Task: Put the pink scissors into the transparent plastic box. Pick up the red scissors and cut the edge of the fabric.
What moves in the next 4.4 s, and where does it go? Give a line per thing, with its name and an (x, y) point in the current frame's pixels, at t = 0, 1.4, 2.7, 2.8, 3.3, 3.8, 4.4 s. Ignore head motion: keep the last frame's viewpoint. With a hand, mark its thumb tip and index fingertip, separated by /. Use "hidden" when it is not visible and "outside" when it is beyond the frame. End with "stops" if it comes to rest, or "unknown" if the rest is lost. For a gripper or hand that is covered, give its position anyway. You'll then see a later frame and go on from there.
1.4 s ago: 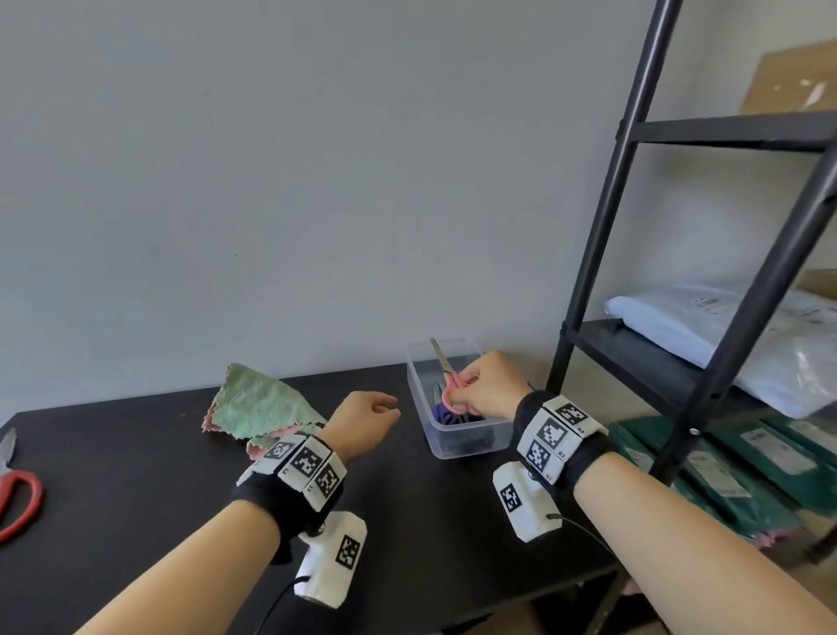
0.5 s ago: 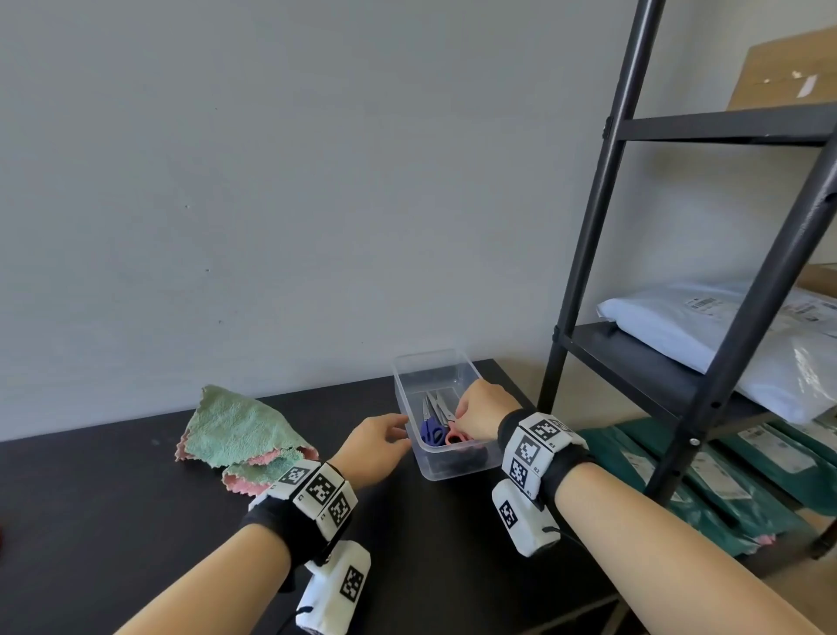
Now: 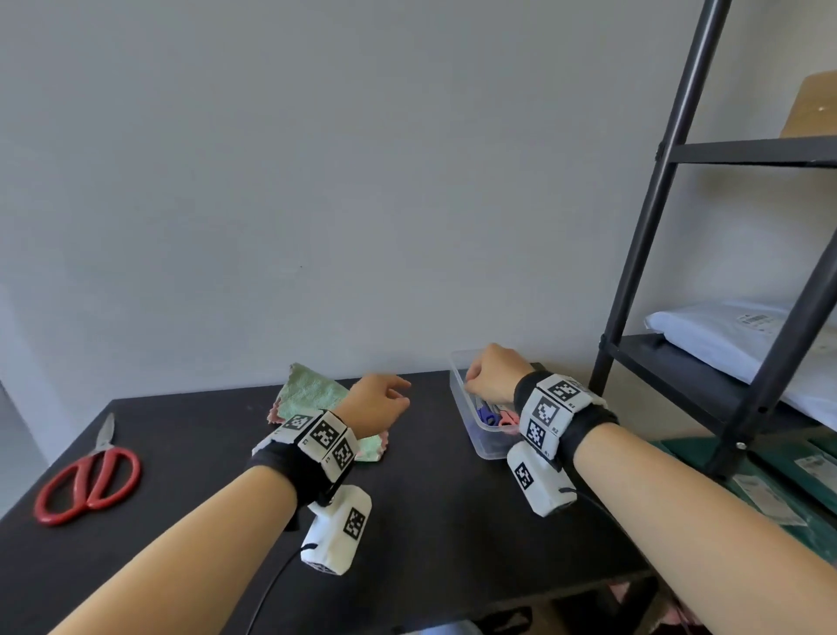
red scissors: (98, 460) (90, 461) (196, 389) (218, 380) (279, 355) (282, 352) (270, 348)
left hand: (403, 398)/(409, 382) (28, 499)/(63, 472) (185, 384)/(183, 392) (213, 372)/(211, 377) (282, 342)/(283, 342) (280, 338)/(290, 337) (268, 339)/(283, 340)
right hand: (471, 384)/(470, 390) (123, 475)/(141, 453) (228, 418)/(229, 402) (249, 406)/(251, 392) (292, 365)/(289, 352) (295, 363)/(286, 351) (286, 362)/(272, 346)

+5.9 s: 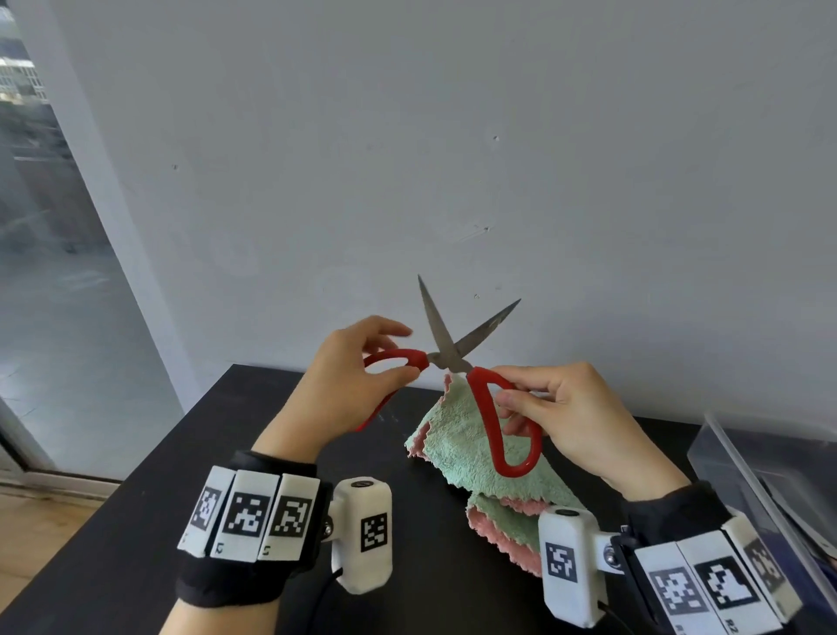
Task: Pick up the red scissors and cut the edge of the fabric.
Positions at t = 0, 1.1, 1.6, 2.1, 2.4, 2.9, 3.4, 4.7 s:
red scissors: (447, 368) (436, 354) (412, 361) (368, 380) (351, 392) (333, 418) (308, 417) (442, 354)
green and pink fabric: (484, 465) (484, 465) (484, 465) (484, 465) (484, 465) (486, 495) (470, 454) (527, 484)
left hand: (417, 361)/(416, 329) (418, 362)/(427, 372) (413, 334)/(427, 335) (376, 361)/(380, 357) (360, 378)/(361, 372) (352, 402)/(351, 398) (324, 403)/(328, 397) (458, 353)/(455, 351)
right hand: (490, 394)/(478, 365) (465, 393)/(452, 359) (449, 403)/(434, 375) (457, 435)/(453, 421) (438, 486)/(430, 481) (467, 500)/(443, 475) (476, 494)/(473, 476) (538, 390)/(532, 385)

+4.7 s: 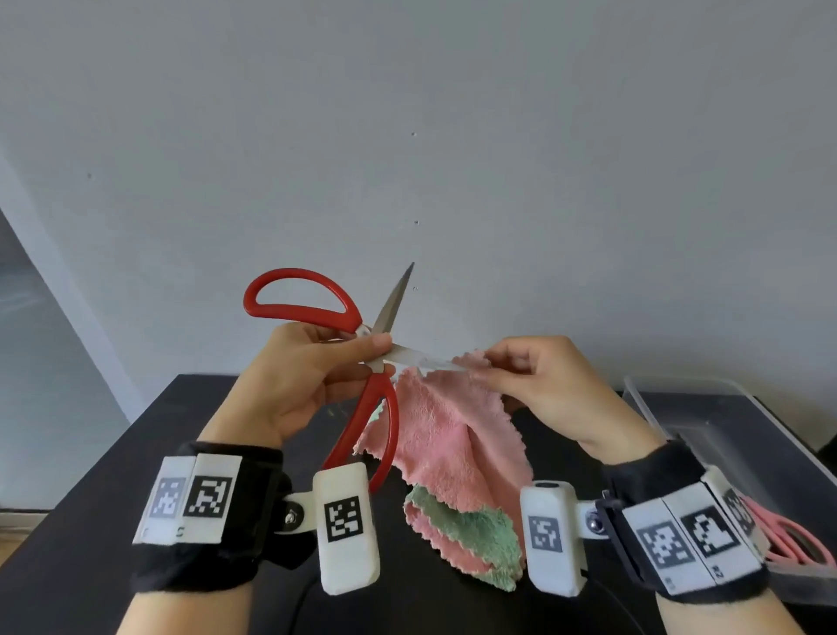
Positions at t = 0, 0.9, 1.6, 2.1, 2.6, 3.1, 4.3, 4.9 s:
red scissors: (371, 346) (419, 373) (417, 370) (413, 363) (396, 356) (357, 353) (419, 368) (410, 363)
green and pink fabric: (458, 461) (456, 473) (444, 474) (452, 473) (459, 466) (469, 452) (465, 463) (461, 460)
left hand: (384, 343)/(387, 342) (441, 373)/(433, 367) (439, 366)/(432, 365) (433, 356)/(427, 358) (410, 345)/(408, 348) (370, 342)/(372, 345) (438, 359)/(431, 360) (427, 350)/(421, 354)
right hand: (465, 372)/(462, 368) (438, 391)/(456, 377) (434, 385)/(477, 373) (450, 381)/(505, 368) (470, 380)/(523, 366) (481, 355)/(491, 344) (446, 382)/(497, 367) (452, 379)/(499, 365)

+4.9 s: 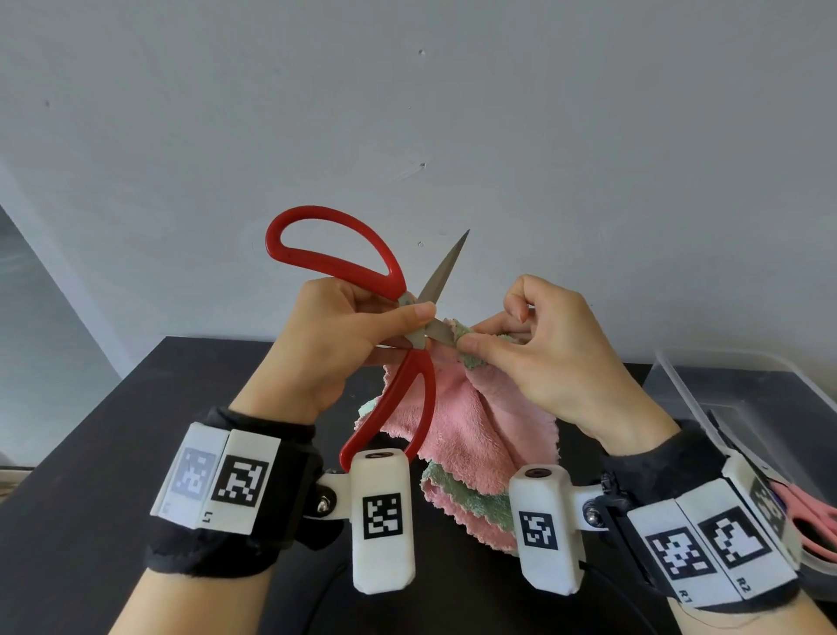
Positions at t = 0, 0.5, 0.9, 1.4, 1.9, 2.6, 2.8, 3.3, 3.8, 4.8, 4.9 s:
red scissors: (412, 322) (403, 321) (386, 314) (391, 320) (411, 323) (398, 328) (405, 327) (409, 329) (399, 329) (389, 333) (389, 336)
left hand: (432, 307)/(425, 312) (422, 304)/(418, 307) (405, 302)/(400, 303) (411, 307)/(410, 308) (432, 310)/(428, 315) (418, 320)/(414, 319) (425, 318)/(421, 319) (428, 317)/(423, 319) (415, 314)/(415, 318) (402, 317)/(404, 325) (403, 319)/(401, 324)
right hand: (460, 340)/(516, 325) (464, 336)/(519, 325) (463, 339)/(521, 324) (456, 327)/(482, 310) (450, 327)/(478, 309) (467, 329)/(468, 312) (449, 342)/(449, 321) (451, 356)/(455, 334) (472, 315)/(471, 312) (489, 320)/(493, 309) (494, 316)/(496, 304)

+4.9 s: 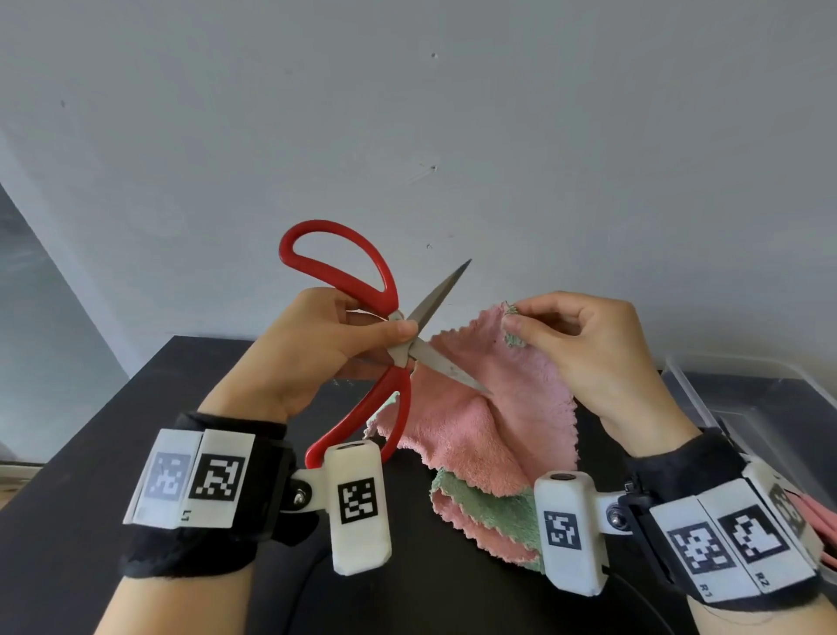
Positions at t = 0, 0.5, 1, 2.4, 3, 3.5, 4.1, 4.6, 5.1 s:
red scissors: (399, 339) (402, 377) (411, 368) (419, 359) (375, 360) (418, 381) (425, 363) stops
green and pink fabric: (493, 427) (488, 410) (491, 429) (494, 430) (531, 412) (490, 400) (506, 419) stops
left hand: (414, 322)/(410, 327) (430, 375)/(419, 368) (431, 357)/(422, 358) (438, 345)/(433, 343) (394, 347)/(393, 348) (441, 371)/(433, 370) (444, 352)/(434, 346) (444, 343)/(435, 340) (439, 341)/(432, 339)
right hand: (504, 320)/(506, 308) (481, 296)/(479, 292) (448, 340)/(445, 334) (460, 354)/(478, 306) (535, 307)/(537, 276) (440, 330)/(433, 324) (445, 366)/(452, 331) (465, 343)/(489, 285) (487, 329)/(514, 275)

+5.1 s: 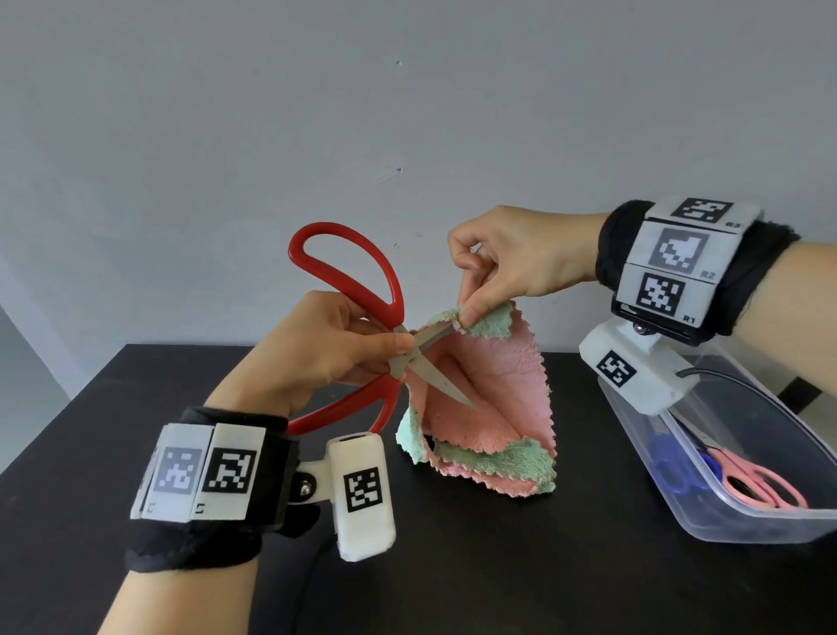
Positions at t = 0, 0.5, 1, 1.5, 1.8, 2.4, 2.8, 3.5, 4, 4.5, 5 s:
red scissors: (398, 352) (341, 350) (328, 313) (357, 328) (369, 343) (470, 332) (496, 328) (413, 395) (424, 391) (460, 386) (650, 360)
green and pink fabric: (483, 403) (513, 386) (501, 399) (537, 454) stops
left hand: (415, 334)/(407, 333) (357, 333)/(353, 335) (329, 293)/(335, 294) (350, 303)/(362, 300) (355, 318)/(370, 314) (288, 343)/(311, 333) (385, 407)/(392, 374) (411, 378)/(431, 371) (405, 377)/(442, 386) (443, 386)/(472, 375) (602, 423)/(609, 392)
right hand: (459, 321)/(482, 270) (506, 299)/(521, 262) (469, 320)/(465, 325) (404, 381)/(395, 396) (421, 439)/(412, 418) (525, 411)/(506, 389) (540, 390)/(519, 372) (476, 438)/(453, 416) (476, 427)/(457, 407) (511, 417)/(490, 396) (713, 405)/(682, 370)

